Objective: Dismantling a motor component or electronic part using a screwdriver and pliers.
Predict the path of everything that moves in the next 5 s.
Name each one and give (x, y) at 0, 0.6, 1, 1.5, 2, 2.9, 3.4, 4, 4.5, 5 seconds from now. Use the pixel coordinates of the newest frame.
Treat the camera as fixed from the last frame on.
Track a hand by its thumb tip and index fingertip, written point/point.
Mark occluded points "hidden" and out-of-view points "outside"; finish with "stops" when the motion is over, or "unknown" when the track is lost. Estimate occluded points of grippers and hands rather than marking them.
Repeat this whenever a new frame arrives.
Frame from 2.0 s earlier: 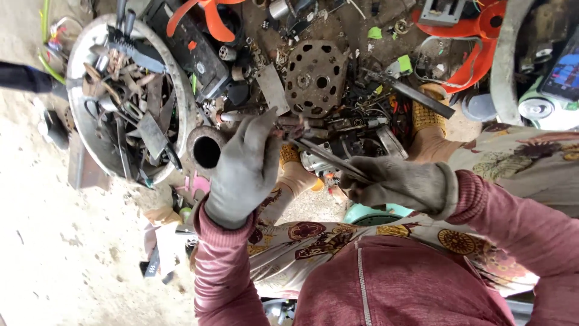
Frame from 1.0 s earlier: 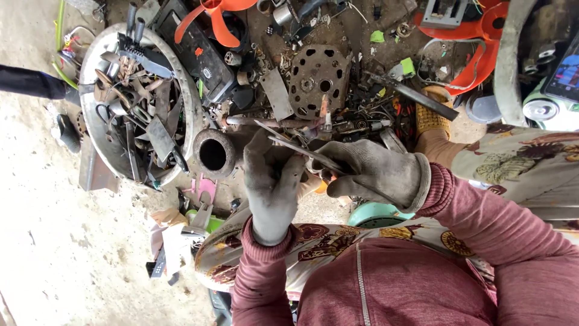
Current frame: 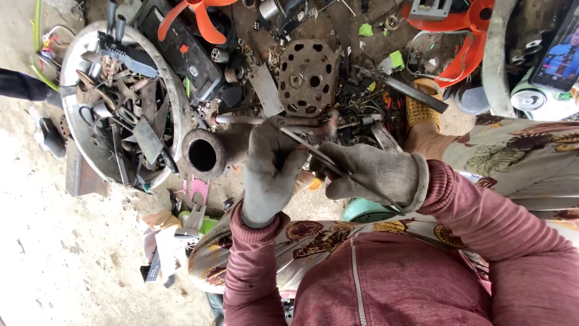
long metal shears: (329, 164) (331, 164) (332, 163) (335, 165) (331, 163) (363, 105) (377, 119) (392, 135) stops
small copper strip piece: (332, 125) (330, 131) (328, 122) (325, 131) (324, 135) (292, 126) (338, 99) outside hidden hidden
left hand: (297, 147)/(286, 128) (303, 146)/(288, 123) (310, 153)/(297, 144) (307, 155)/(295, 142) (306, 154)/(292, 135) (249, 141)/(274, 110) (288, 124)/(308, 91) (304, 116)/(306, 104) (286, 119)/(286, 115) (293, 124)/(291, 118)
right hand: (326, 193)/(322, 174) (337, 203)/(330, 183) (330, 192)/(324, 177) (333, 188)/(312, 169) (329, 194)/(317, 174) (355, 132)/(378, 122) (350, 119)/(331, 96) outside (370, 9)/(378, 12) (360, 105)/(363, 102)

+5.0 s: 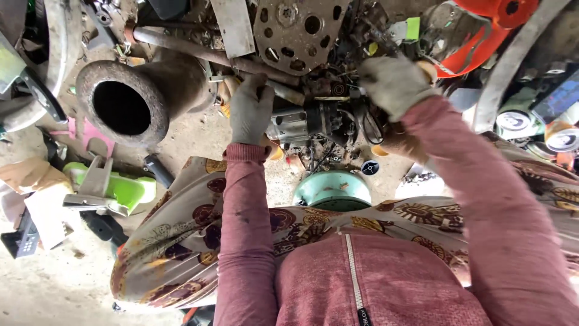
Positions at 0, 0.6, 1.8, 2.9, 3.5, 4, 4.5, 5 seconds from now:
metal contact assembly with copper braid: (326, 88) (315, 82) (362, 175) (317, 234) (319, 225) (320, 216) (309, 210) (315, 193)
left hand: (269, 87)/(265, 74) (265, 85)/(262, 69) (319, 177)/(327, 152) (290, 223)/(259, 214) (300, 231)/(243, 209) (298, 220)/(260, 202) (265, 212)/(229, 157) (321, 190)/(303, 164)
right hand: (360, 85)/(360, 78) (335, 93)/(331, 82) (400, 174)/(398, 140) (371, 204)/(342, 168) (361, 190)/(339, 163) (365, 182)/(346, 159) (368, 173)/(357, 150) (330, 176)/(323, 161)

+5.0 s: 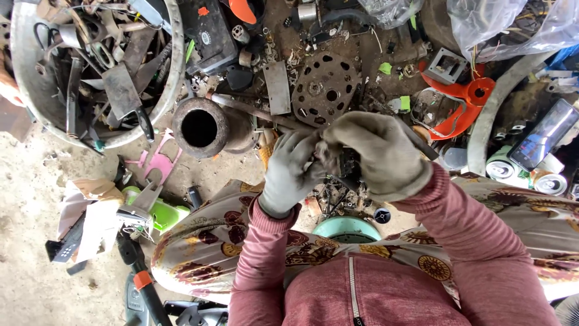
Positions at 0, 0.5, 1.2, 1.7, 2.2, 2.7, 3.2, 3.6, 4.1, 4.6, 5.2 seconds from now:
metal contact assembly with copper braid: (324, 152) (326, 160) (332, 158) (334, 171) (336, 185) (326, 176) (317, 167) (305, 161) (313, 167) (309, 163) (312, 155)
left hand: (329, 159)/(317, 139) (324, 161)/(317, 142) (326, 164)/(321, 159) (351, 189)/(335, 175) (347, 182)/(324, 184) (323, 176)/(310, 171) (323, 173)/(304, 170) (313, 168)/(291, 163) (316, 176)/(305, 174) (306, 174)/(303, 167) (301, 163)/(305, 171)
right hand: (335, 146)/(331, 135) (359, 135)/(347, 140) (344, 139)/(329, 143) (341, 175)/(340, 173) (358, 167)/(355, 175) (345, 185)/(334, 168) (336, 164)/(322, 156) (326, 158)/(313, 149) (328, 157)/(311, 154) (344, 153)/(324, 152) (324, 170)/(322, 152)

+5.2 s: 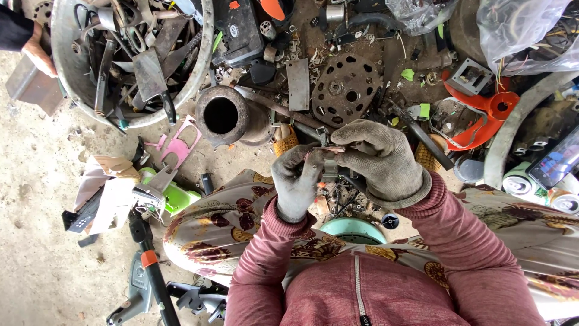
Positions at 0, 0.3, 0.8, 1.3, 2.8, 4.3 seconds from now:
metal contact assembly with copper braid: (327, 147) (328, 147) (331, 173) (348, 142) (341, 170) (333, 158)
left hand: (316, 153)/(319, 162) (325, 159)/(324, 160) (331, 175)/(315, 173) (349, 173)/(320, 136) (316, 167)/(324, 153) (321, 165)/(339, 128)
right hand: (339, 161)/(339, 143) (340, 162)/(345, 145) (342, 191)/(348, 166) (371, 152)/(380, 133) (334, 197)/(345, 171) (328, 181)/(335, 163)

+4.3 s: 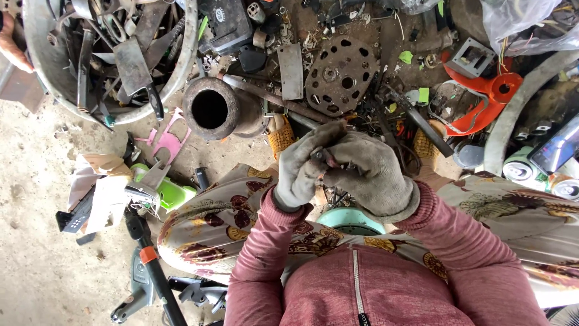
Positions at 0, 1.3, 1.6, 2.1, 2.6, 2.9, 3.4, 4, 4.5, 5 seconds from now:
metal contact assembly with copper braid: (327, 159) (356, 128) (325, 122) (275, 122) (308, 138) (332, 137) (340, 143) (355, 147) (302, 122) (305, 97)
left hand: (315, 169)/(333, 128) (297, 127)/(292, 116) (307, 130)/(312, 125) (259, 130)/(253, 113) (278, 129)/(287, 134) (297, 132)/(328, 130) (303, 158)/(318, 137) (311, 177)/(307, 146) (308, 155)/(317, 151) (302, 104)/(322, 103)
right hand: (323, 183)/(330, 165) (373, 131)/(362, 117) (336, 111)/(330, 111) (322, 100)/(326, 88) (394, 100)/(387, 78) (347, 158)/(341, 159) (361, 142)/(367, 128) (364, 152)/(380, 141) (312, 124)/(318, 112) (309, 70)/(293, 85)

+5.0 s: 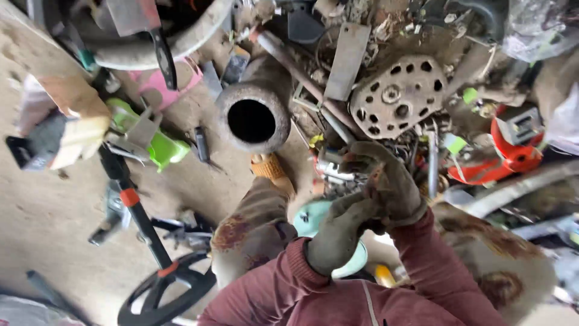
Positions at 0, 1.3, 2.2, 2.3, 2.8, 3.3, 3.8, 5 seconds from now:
metal contact assembly with copper braid: (375, 186) outside outside outside outside outside outside outside
left hand: (375, 206)/(392, 205) outside outside outside outside outside outside outside
right hand: (396, 167)/(361, 147) outside outside outside outside outside outside outside

